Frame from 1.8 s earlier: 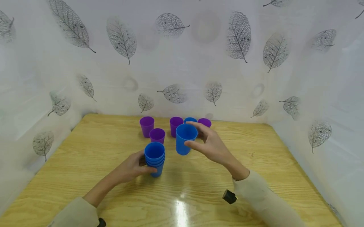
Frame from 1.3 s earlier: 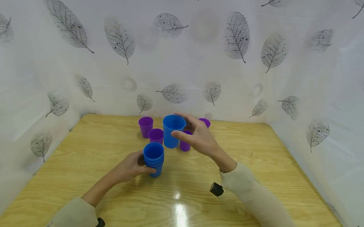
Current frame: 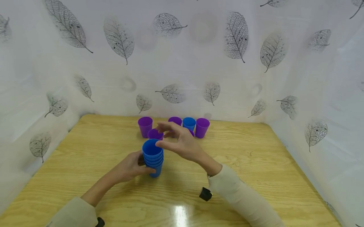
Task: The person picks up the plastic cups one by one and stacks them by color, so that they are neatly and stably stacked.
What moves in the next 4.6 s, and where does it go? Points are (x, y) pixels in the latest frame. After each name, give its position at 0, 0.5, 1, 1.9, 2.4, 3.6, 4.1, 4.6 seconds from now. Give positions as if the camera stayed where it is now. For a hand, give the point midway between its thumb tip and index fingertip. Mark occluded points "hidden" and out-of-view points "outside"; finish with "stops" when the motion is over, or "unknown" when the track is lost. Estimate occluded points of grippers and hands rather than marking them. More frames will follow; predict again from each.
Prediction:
right hand: (156, 135) (175, 131) (196, 124) (207, 120) (205, 119) (192, 123) stops

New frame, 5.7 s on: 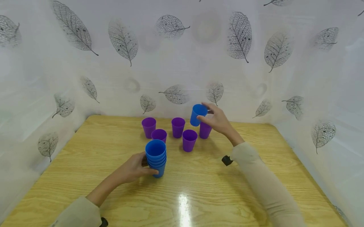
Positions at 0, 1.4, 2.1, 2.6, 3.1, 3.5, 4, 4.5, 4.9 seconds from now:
blue plastic cup: (198, 115) (215, 129) (206, 140) (190, 140) (175, 135) (163, 132) (153, 134) (156, 137) (157, 139)
right hand: (199, 110) (217, 122) (207, 133) (189, 134) (174, 127) (163, 124) (153, 128) (156, 131) (157, 133)

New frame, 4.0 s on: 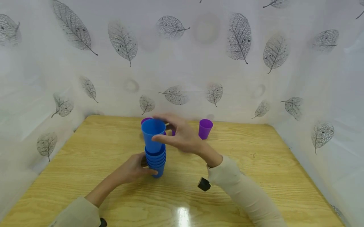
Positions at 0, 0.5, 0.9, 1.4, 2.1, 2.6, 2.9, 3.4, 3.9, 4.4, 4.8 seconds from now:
stack of blue plastic cups: (156, 164) (157, 164) (157, 165) (157, 165) (157, 165) (156, 165) (152, 165) (141, 159) (130, 150) (127, 144) (126, 140)
blue plastic cup: (154, 135) (156, 138) (157, 140) (156, 148) (156, 148) (154, 148) (150, 147) (138, 141) (126, 132) (123, 127) (122, 123)
right hand: (153, 128) (156, 132) (157, 134) (162, 135) (188, 141) (205, 145) (211, 146) (219, 144) (223, 139) (218, 134) (212, 130)

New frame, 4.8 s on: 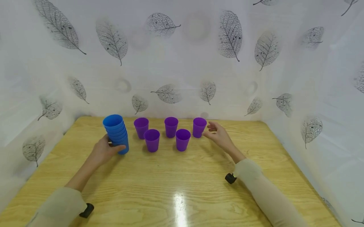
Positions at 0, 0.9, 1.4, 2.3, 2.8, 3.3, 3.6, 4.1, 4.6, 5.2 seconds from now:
stack of blue plastic cups: (118, 141) (117, 134) (116, 131) stops
blue plastic cup: (114, 123) (113, 117) (111, 114) stops
purple plastic cup: (199, 127) (199, 127) (199, 127) (204, 133) (207, 138) (210, 145) (208, 151) (200, 157) (200, 160) (200, 160)
left hand: (119, 141) (117, 134) (114, 134) (110, 137) (125, 137) (136, 135) (141, 134) (145, 135) (149, 134) (151, 134)
right hand: (206, 128) (197, 126) (196, 125) (201, 131) (204, 137) (207, 144) (205, 150) (198, 158) (197, 161) (197, 161)

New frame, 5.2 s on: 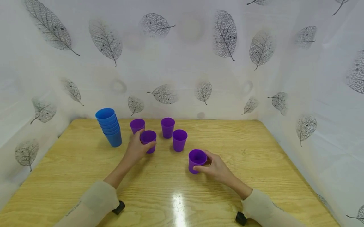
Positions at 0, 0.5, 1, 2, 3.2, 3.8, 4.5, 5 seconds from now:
purple plastic cup: (148, 141) (148, 141) (148, 142) (170, 146) (197, 146) (198, 155) stops
left hand: (148, 136) (148, 137) (148, 137) (171, 140) (199, 141) (200, 145) (188, 141) (174, 135)

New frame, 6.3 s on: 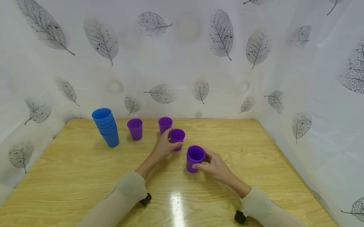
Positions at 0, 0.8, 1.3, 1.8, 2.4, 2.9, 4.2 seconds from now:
purple plastic cup: (177, 139) (175, 141) (167, 142) (166, 143) (172, 136) (187, 134) (198, 145)
left hand: (176, 135) (175, 136) (170, 137) (169, 138) (174, 132) (190, 130) (201, 141)

